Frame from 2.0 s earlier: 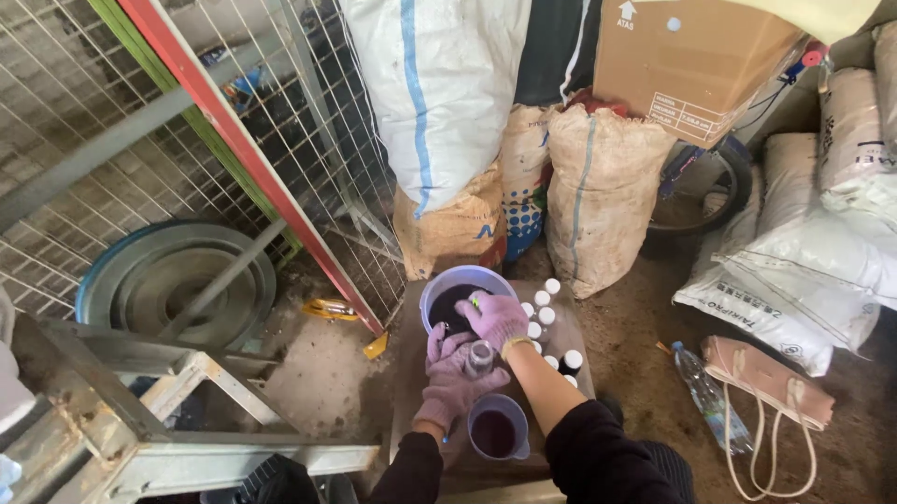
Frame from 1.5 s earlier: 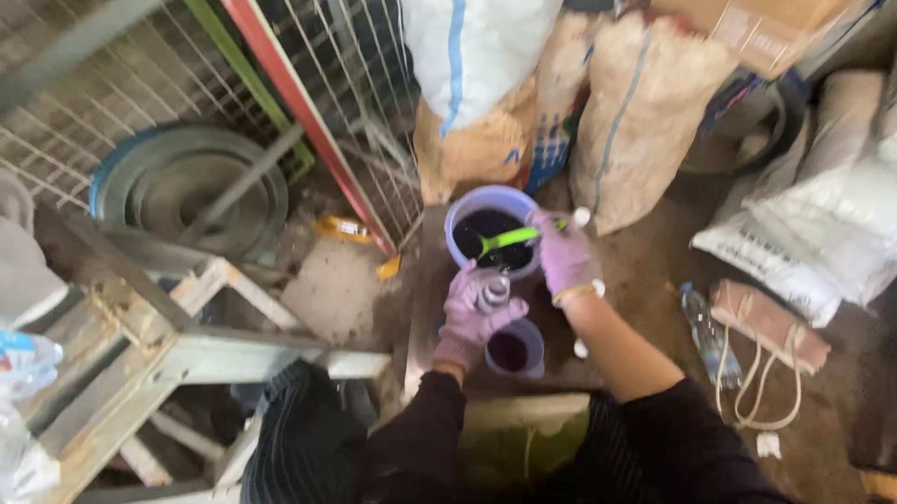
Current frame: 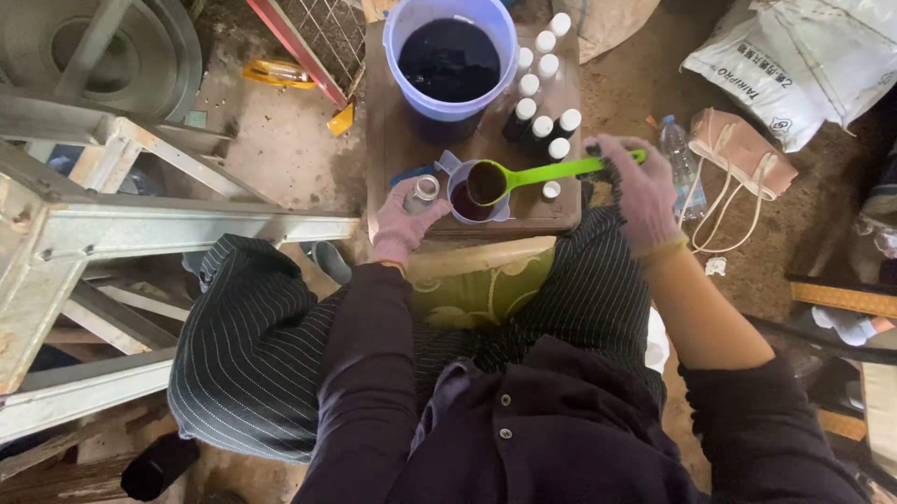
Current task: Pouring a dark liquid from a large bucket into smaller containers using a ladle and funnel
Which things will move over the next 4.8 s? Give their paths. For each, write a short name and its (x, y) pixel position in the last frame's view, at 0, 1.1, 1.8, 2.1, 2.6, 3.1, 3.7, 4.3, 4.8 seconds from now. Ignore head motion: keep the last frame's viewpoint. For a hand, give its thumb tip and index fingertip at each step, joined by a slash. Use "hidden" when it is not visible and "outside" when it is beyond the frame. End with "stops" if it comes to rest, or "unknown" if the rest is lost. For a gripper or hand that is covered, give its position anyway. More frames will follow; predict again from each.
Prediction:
green plastic ladle: (549, 172) (502, 195) (513, 198) (538, 202) (574, 192) (571, 189) (621, 167) (659, 165) (648, 164)
translucent purple measuring jug: (476, 193) (476, 193) (483, 200) (505, 209) (532, 205) (530, 201) (570, 176) (598, 169) (590, 167)
small clear uncapped bottle: (422, 193) (429, 208) (438, 219) (438, 217) (463, 217) (475, 209) (471, 204) (482, 207) (478, 202)
left hand: (450, 204)/(427, 183) (450, 224)/(439, 202) (450, 240)/(445, 215) (452, 233)/(445, 206) (475, 235)/(468, 208) (491, 221)/(471, 201) (492, 212)/(477, 189) (486, 214)/(478, 189) (488, 206)/(476, 181)
right hand: (603, 137)/(609, 142) (505, 193)/(510, 182) (488, 215)/(499, 206) (512, 217)/(518, 213) (548, 203)/(556, 191) (541, 196)/(557, 181) (568, 174)/(589, 159) (604, 165)/(625, 160) (582, 165)/(602, 163)

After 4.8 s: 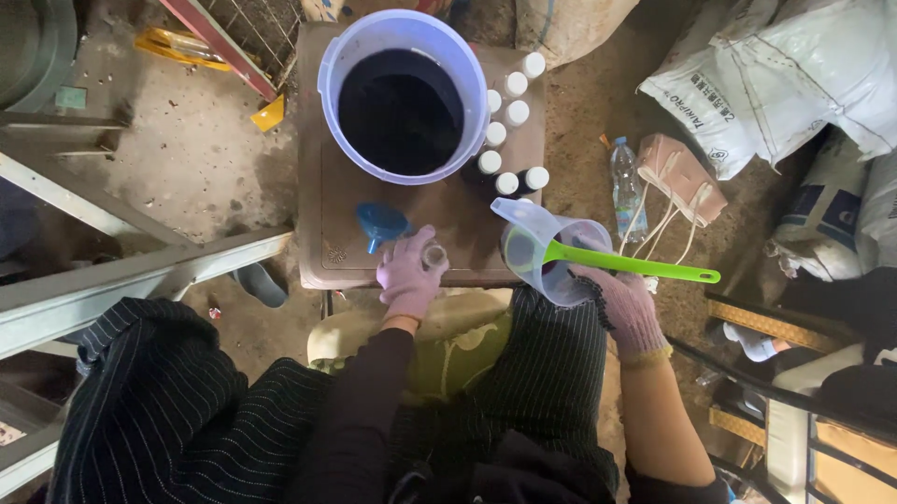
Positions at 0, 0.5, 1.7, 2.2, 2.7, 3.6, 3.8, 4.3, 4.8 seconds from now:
green plastic ladle: (624, 263) (616, 266) (706, 448) outside outside (580, 408) (525, 320) outside outside
translucent purple measuring jug: (562, 258) (553, 260) (578, 459) (519, 412) (530, 487) (500, 387) (485, 378) (489, 370) (505, 387)
left hand: (444, 263)/(431, 233) (441, 262)/(428, 230) (496, 436)/(518, 413) (394, 423)/(393, 458) outside (426, 393)/(420, 411) (422, 385)/(403, 405) (438, 378)/(419, 394) (439, 391)/(427, 411)
right hand: (554, 258)/(573, 247) (546, 264)/(569, 241) (616, 471)/(594, 411) outside outside (607, 365)/(586, 387) (562, 276)/(535, 262) (592, 480)/(535, 486) outside

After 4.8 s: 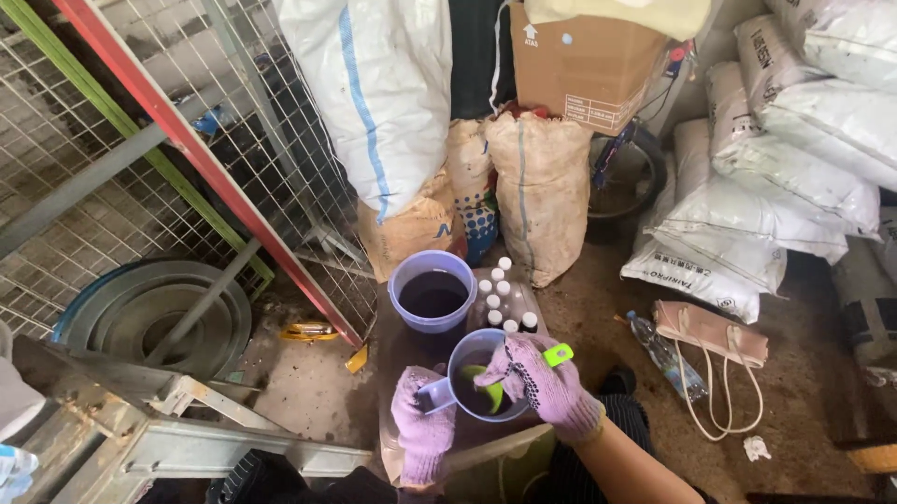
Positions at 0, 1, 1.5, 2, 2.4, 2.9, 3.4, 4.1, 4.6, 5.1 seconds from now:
green plastic ladle: (521, 371) (520, 358) (519, 356) (512, 360) (516, 368) (543, 362) (551, 338) (590, 325) (575, 340) (592, 358)
left hand: (449, 379)/(444, 391) (454, 381)/(450, 379) (452, 382)/(452, 378) (452, 370)/(449, 382) (447, 388)/(443, 398) (465, 408)/(451, 392) (449, 385)/(440, 376) (448, 372)/(442, 378) stops
right hand: (511, 338)/(495, 372) (504, 326)/(486, 366) (498, 326)/(482, 362) (480, 340)/(488, 373) (493, 363)/(494, 383) (565, 339)/(530, 364) (618, 284)/(592, 316) (706, 312)/(627, 321) (535, 301)/(495, 318) (524, 361)/(512, 358)

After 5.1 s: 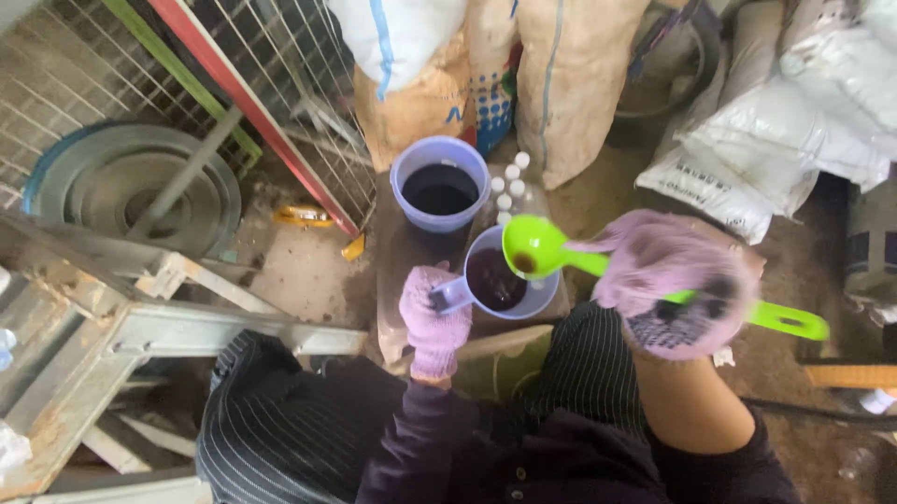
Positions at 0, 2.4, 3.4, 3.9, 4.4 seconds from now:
green plastic ladle: (638, 280) (551, 282) (553, 281) (539, 276) (539, 281)
left hand: (461, 279)/(451, 292) (457, 265)/(447, 290) (463, 294)/(456, 303) (468, 293)/(457, 309) (460, 319)/(462, 321)
right hand: (556, 276)/(541, 271) (543, 347)/(527, 352) (529, 274)/(519, 308) (558, 266)/(538, 272) (548, 263)/(516, 263)

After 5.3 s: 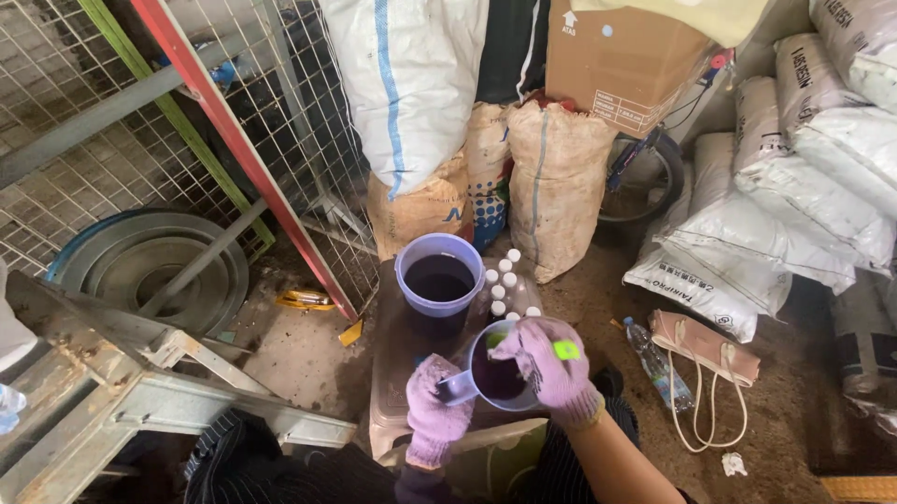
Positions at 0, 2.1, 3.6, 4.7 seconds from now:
translucent purple measuring jug: (507, 365) (498, 357) hidden (483, 343)
right hand: (525, 327)/(516, 357) (498, 348)/(507, 387) (495, 357)/(491, 368) (510, 374)/(502, 357)

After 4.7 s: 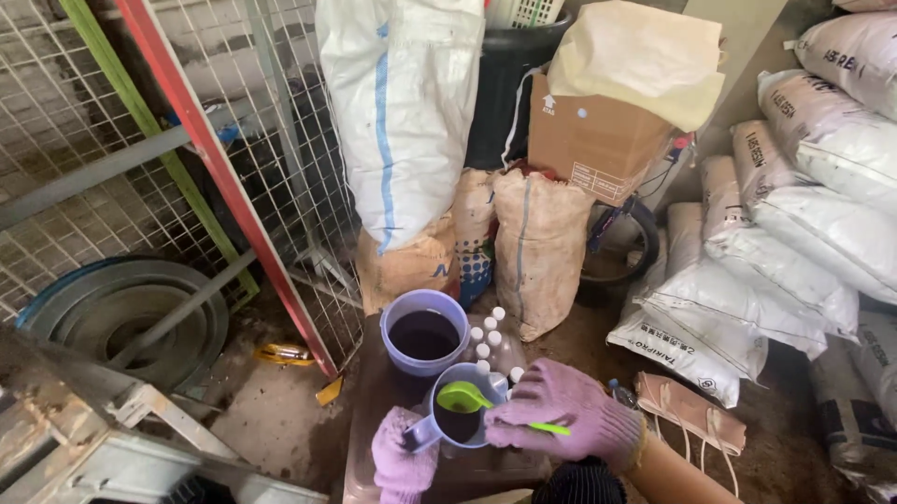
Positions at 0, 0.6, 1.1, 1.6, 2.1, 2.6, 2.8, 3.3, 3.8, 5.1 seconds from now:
green plastic ladle: (505, 413) (507, 406) (532, 390) (562, 364) (601, 352) (612, 356) (611, 360) (597, 365) (529, 405) (564, 390)
left hand: (415, 429)/(407, 442) (438, 424)/(434, 438) (440, 427)/(431, 435) (444, 439)/(437, 431) (446, 429)/(432, 428) (447, 427)/(431, 428) (447, 424)/(433, 429) (444, 424)/(431, 426) (415, 393)/(397, 431) (415, 413)/(418, 422)
right hand: (492, 438)/(484, 421) (490, 411)/(508, 429) (566, 368)/(547, 356) (601, 332)/(586, 342) (644, 322)/(658, 331) (657, 346)/(664, 347) (647, 350)/(629, 357) (644, 405)/(630, 397) (522, 435)/(509, 409) (580, 389)/(577, 361)

